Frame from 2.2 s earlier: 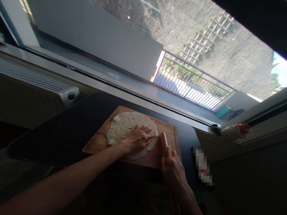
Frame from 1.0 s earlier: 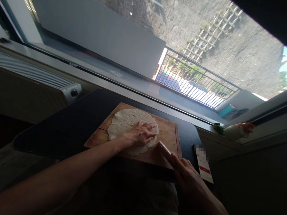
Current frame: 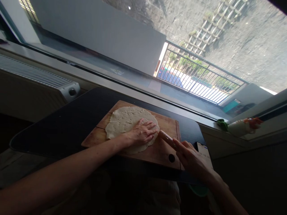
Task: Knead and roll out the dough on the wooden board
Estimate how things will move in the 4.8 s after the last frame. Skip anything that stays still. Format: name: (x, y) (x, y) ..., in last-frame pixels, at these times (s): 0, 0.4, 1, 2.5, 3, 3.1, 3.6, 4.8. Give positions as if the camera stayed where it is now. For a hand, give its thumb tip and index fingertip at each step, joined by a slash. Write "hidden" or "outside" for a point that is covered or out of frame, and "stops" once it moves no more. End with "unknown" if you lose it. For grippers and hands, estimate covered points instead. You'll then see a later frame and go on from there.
wooden rolling pin with red label: (182, 150) (181, 150) (179, 148) (180, 141) (181, 139) (180, 138) (186, 145) hidden
left hand: (153, 137)/(159, 131) (153, 136)/(159, 131) (153, 140)/(156, 138) (155, 132)/(158, 128) (155, 132)/(157, 128) (155, 132)/(157, 128) (156, 132)/(159, 128) (153, 128)/(153, 120)
right hand: (181, 154)/(174, 140) (180, 153)/(173, 140) (177, 150)/(170, 137) (180, 145)/(173, 134) (179, 139)/(172, 130) (179, 140)/(172, 130) (183, 146)/(178, 135) unknown

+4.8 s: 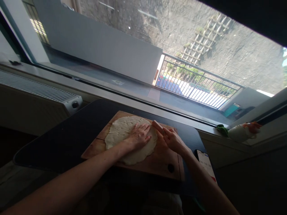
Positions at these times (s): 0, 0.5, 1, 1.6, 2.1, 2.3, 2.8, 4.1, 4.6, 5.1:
wooden rolling pin with red label: hidden (163, 133) (161, 127) (159, 120) (145, 107) (143, 106) (144, 112) (88, 131) (91, 127) (95, 123)
left hand: (151, 135)/(151, 128) (151, 136)/(151, 127) (148, 133)/(145, 124) (147, 133)/(145, 123) (148, 133)/(143, 123) (148, 133)/(144, 122) (120, 133)/(123, 128) (99, 130)/(105, 120) (101, 128)/(107, 118) (107, 123)/(113, 115)

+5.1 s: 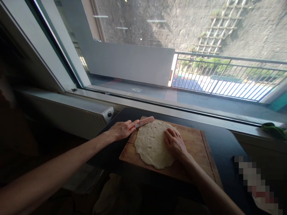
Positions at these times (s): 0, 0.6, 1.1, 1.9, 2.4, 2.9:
wooden rolling pin with red label: (126, 128) (126, 130) (125, 130) (125, 142) (130, 155) (147, 182)
left hand: (135, 128)/(138, 121) (134, 129)/(137, 122) (133, 130)/(137, 122) (129, 140)/(131, 130) (135, 148)/(128, 135) (138, 137)/(140, 136)
right hand: (166, 138)/(165, 131) (146, 134)/(146, 127) (146, 135)/(146, 128) (151, 135)/(151, 128) (138, 169)/(136, 155) (153, 203)/(152, 190)

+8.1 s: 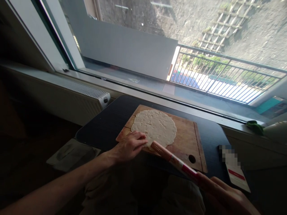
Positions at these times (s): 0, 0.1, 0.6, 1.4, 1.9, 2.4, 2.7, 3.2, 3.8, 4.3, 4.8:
wooden rolling pin with red label: (191, 173) (191, 173) (192, 173) (206, 172) (202, 157) (200, 152) (194, 138) (188, 134) (190, 137) (188, 134) (171, 129)
left hand: (143, 146)/(149, 144) (143, 146)/(149, 143) (142, 146)/(149, 143) (155, 152)/(161, 148) (151, 131)/(151, 128) (157, 122)/(158, 118) (165, 122)/(164, 116) (153, 118)/(153, 112) (151, 120)/(152, 113) (150, 120)/(151, 113) (143, 122)/(146, 116)
right hand: (215, 193)/(201, 175) (214, 191)/(200, 173) (214, 194)/(201, 175) (223, 197)/(215, 177) (219, 179)/(212, 163) (211, 166)/(206, 153) (199, 147)/(196, 136) (195, 142)/(190, 131) (198, 146)/(191, 134) (194, 143)/(189, 132) (180, 139)/(174, 128)

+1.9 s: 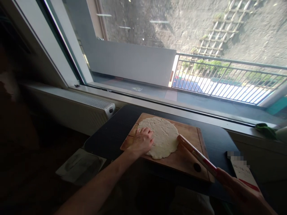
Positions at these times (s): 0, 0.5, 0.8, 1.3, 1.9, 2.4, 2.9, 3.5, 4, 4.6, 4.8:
wooden rolling pin with red label: (208, 164) (205, 159) (198, 144) (191, 140) (193, 143) (191, 140) (173, 136) (179, 140) (179, 147) (182, 141) (202, 147)
left hand: (154, 139)/(154, 135) (160, 129)/(160, 125) (168, 129)/(166, 122) (155, 125)/(156, 119) (154, 127)/(155, 120) (153, 127)/(154, 120) (146, 129)/(149, 123) (147, 129)/(150, 124) (146, 130)/(150, 124) (146, 130)/(149, 124) (150, 129)/(153, 123)
right hand: (227, 188)/(219, 170) (219, 174)/(212, 159) (204, 154)/(200, 142) (199, 148)/(193, 137) (202, 152)/(195, 140) (198, 149)/(192, 137) (183, 146)/(176, 134) (189, 150)/(181, 138) (192, 159)/(184, 145) (193, 148)/(185, 137) (211, 160)/(204, 146)

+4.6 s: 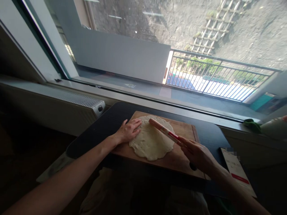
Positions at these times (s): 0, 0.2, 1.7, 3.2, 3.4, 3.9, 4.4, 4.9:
wooden rolling pin with red label: (178, 140) (197, 146) (183, 141) (193, 143) (193, 143) (193, 139) (192, 146) (193, 139)
left hand: (138, 129)/(142, 123) (143, 129)/(146, 122) (160, 141)/(157, 137) (159, 134)/(160, 133) stops
right hand: (188, 147)/(181, 136) (207, 159)/(200, 145) (176, 137)/(175, 132) (178, 128)/(180, 123) (178, 126)/(180, 123) (179, 125)/(180, 123) (176, 128)/(177, 124) (177, 126)/(179, 123)

